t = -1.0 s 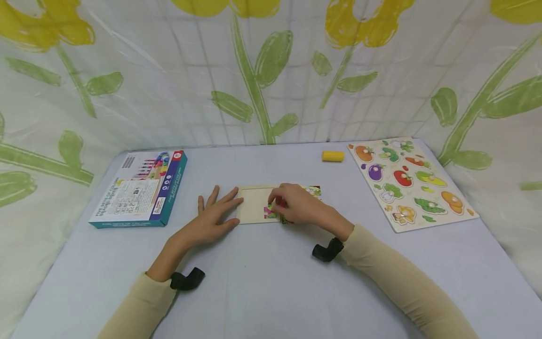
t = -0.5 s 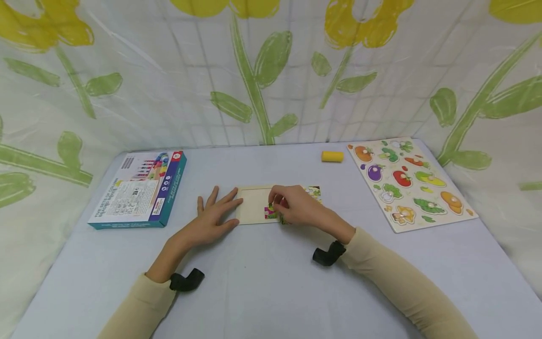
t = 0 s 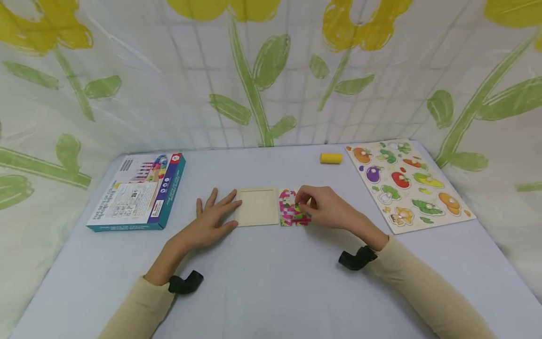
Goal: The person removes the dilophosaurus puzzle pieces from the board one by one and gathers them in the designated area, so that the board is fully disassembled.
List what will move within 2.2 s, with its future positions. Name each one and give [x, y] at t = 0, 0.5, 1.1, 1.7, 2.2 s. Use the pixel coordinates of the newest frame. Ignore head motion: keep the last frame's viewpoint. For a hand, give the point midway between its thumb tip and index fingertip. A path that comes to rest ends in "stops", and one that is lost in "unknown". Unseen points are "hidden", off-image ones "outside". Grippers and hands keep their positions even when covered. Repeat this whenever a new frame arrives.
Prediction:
pink and green jigsaw piece: [301, 214] [320, 217] [319, 219] stops
right hand: [294, 207] [318, 212] [317, 214] [315, 216] [317, 224]

